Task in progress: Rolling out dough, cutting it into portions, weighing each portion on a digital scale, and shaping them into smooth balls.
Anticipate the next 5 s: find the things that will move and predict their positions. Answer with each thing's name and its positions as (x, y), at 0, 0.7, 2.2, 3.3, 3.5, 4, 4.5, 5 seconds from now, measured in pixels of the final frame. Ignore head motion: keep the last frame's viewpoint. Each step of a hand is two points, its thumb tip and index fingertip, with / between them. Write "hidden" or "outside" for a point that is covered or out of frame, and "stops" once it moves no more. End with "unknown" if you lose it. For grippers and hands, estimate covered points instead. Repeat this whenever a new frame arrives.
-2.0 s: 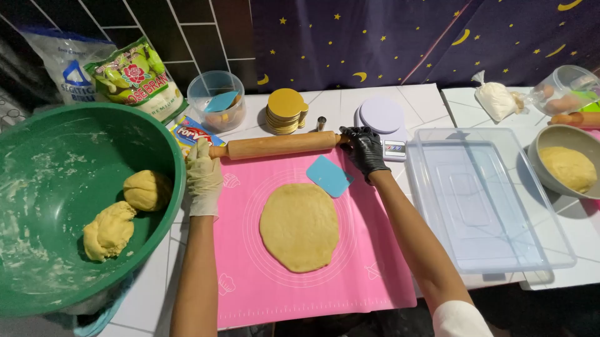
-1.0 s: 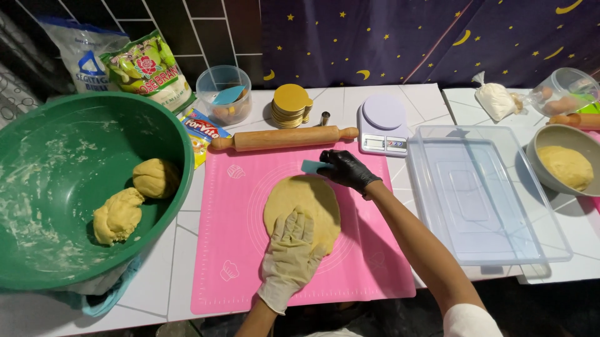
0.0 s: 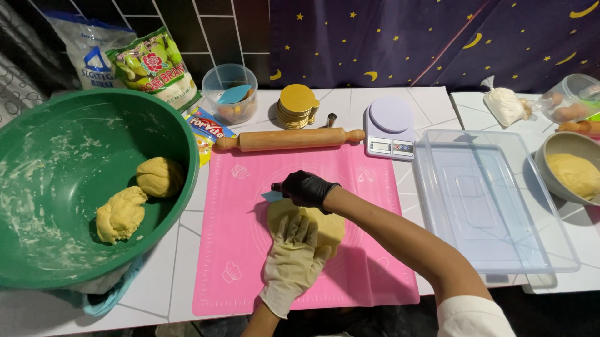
blue plastic dough scraper: (274, 196) (310, 192) (367, 192) (371, 179) stops
left hand: (328, 248)/(312, 216) (332, 246)/(316, 216) (330, 247)/(316, 216) (240, 159)/(252, 153) (237, 161)/(248, 157) (239, 162)/(250, 158) stops
right hand: (298, 193)/(272, 188) (321, 192)/(312, 189) (371, 192)/(360, 184) (310, 191)/(314, 178) (308, 190)/(314, 178) (319, 168)/(317, 166) (396, 157)/(395, 146) (398, 161)/(394, 155)

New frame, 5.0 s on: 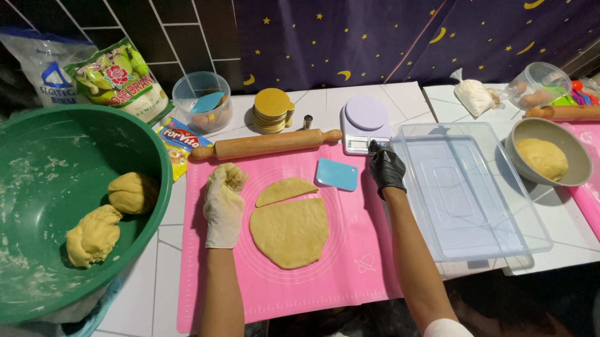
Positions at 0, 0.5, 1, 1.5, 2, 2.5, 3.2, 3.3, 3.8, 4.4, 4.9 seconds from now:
small dough portion: (286, 190) (286, 190) (278, 192) (274, 168) (273, 180) (271, 178) (295, 167) (312, 157) (367, 111) stops
right hand: (377, 156)/(373, 151) (317, 169)/(309, 158) (293, 189)/(292, 173) (273, 173)/(269, 156) (280, 180)/(276, 171) (268, 168)/(268, 159) (297, 165)/(299, 151) (316, 151)/(318, 141) (369, 105)/(374, 97) (371, 107)/(372, 98) (382, 94)/(388, 84)

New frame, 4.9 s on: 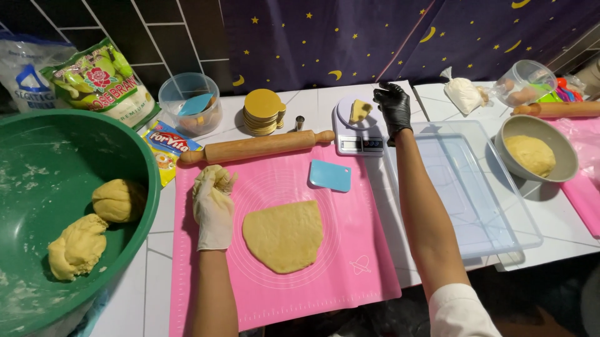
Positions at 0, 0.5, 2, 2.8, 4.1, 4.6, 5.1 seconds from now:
blue plastic dough scraper: (330, 176) (330, 176) (330, 176) (321, 181) (255, 172) (259, 180) (252, 172)
small dough portion: (360, 110) (360, 110) (305, 140) (260, 191) stops
left hand: (210, 174)/(215, 171) (211, 175)/(214, 172) (213, 174)/(215, 171) (240, 170)/(231, 165) (257, 188)/(251, 183) stops
right hand: (373, 95)/(379, 84) (334, 122)/(335, 124) (312, 125)/(308, 118) (325, 190)/(327, 164) (266, 181)/(264, 163) (274, 187)/(270, 170) (265, 180)/(260, 161)

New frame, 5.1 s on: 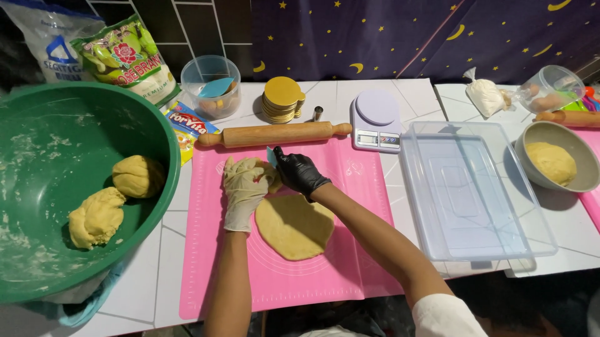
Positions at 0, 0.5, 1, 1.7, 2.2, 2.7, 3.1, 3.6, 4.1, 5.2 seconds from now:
blue plastic dough scraper: (272, 157) (270, 154) (316, 155) (339, 168) stops
small dough portion: (274, 180) (275, 181) (272, 183) (270, 183) (297, 156) (376, 105) (382, 108) stops
tiny dough scrap: hidden hidden (288, 163) (288, 163) (288, 163) (288, 163) (288, 163) (288, 163) (288, 163) (287, 176)
left hand: (272, 176)/(266, 169) (272, 175)/(267, 170) (265, 164)/(256, 157) (254, 159)/(246, 153) (255, 158)/(246, 152) (256, 158)/(245, 151) (255, 159)/(243, 148) (268, 164)/(234, 138) (257, 162)/(219, 140) (226, 161)/(207, 145)
right hand: (280, 167)/(277, 149) (278, 164)/(275, 144) (313, 158)/(323, 133) (274, 185)/(269, 169) (296, 160)/(296, 147) (374, 105)/(379, 95) (364, 108)/(363, 104) (276, 175)/(274, 166) (260, 184)/(265, 182) (286, 183)/(289, 169)

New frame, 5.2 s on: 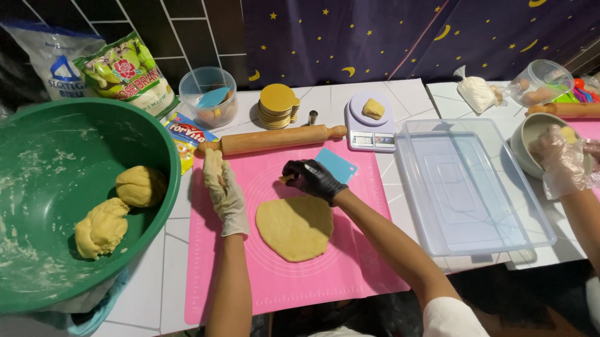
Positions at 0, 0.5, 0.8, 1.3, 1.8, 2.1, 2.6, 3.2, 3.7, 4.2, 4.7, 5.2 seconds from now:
large flat dough sheet: (294, 227) (294, 227) (294, 227) (294, 227) (296, 226) (297, 229) (300, 239) (300, 245) (302, 240) (283, 192) (285, 193) (282, 184)
tiny dough scrap: (285, 179) (287, 193) (288, 201) (290, 216) (290, 216) (290, 216) hidden hidden (299, 230) (278, 183) (281, 182) (277, 174)
left hand: (225, 165)/(206, 151) (230, 165)/(208, 152) (231, 165)/(210, 151) (243, 167)/(230, 153) (276, 211)/(257, 200) (276, 212)/(260, 199) (277, 224)/(280, 209) (267, 232)/(272, 223) (268, 211)/(268, 201) (255, 169)/(248, 164) (254, 160)/(247, 131) (260, 171)/(252, 148)
right hand: (284, 185)/(286, 172) (298, 217)/(289, 215) (286, 243)/(279, 210) (295, 215)/(289, 196) (314, 215)/(317, 194) (308, 216)/(310, 197) (320, 224)/(314, 226) (332, 232)/(321, 226) (331, 216)/(322, 207) (301, 174)/(298, 161) (308, 170)/(305, 162) (301, 163)/(299, 150)

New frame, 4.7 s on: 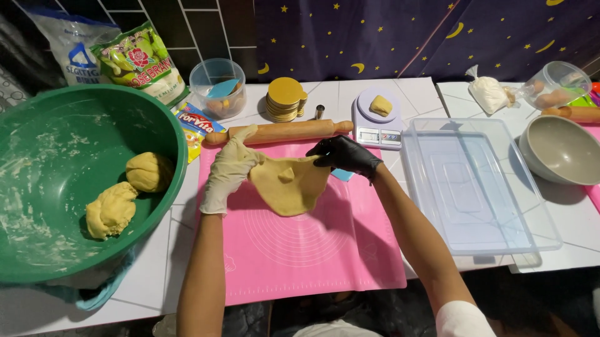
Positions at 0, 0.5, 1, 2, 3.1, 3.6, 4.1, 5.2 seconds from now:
small dough portion: (381, 106) (381, 106) (381, 106) (381, 106) (381, 106) (381, 106) (378, 106) (287, 172)
left hand: (260, 151)/(255, 123) (266, 162)/(259, 140) (287, 180)/(279, 157) (270, 167)/(269, 161) (232, 152)/(212, 138) (257, 161)/(218, 135) (257, 161)/(223, 139) (260, 158)/(281, 142)
right hand: (313, 164)/(310, 155) (307, 157)/(305, 144) (297, 185)/(294, 175) (309, 162)/(304, 159) (251, 193)/(248, 151) (377, 102)/(391, 87) (372, 106)/(380, 96) (302, 169)/(296, 151)

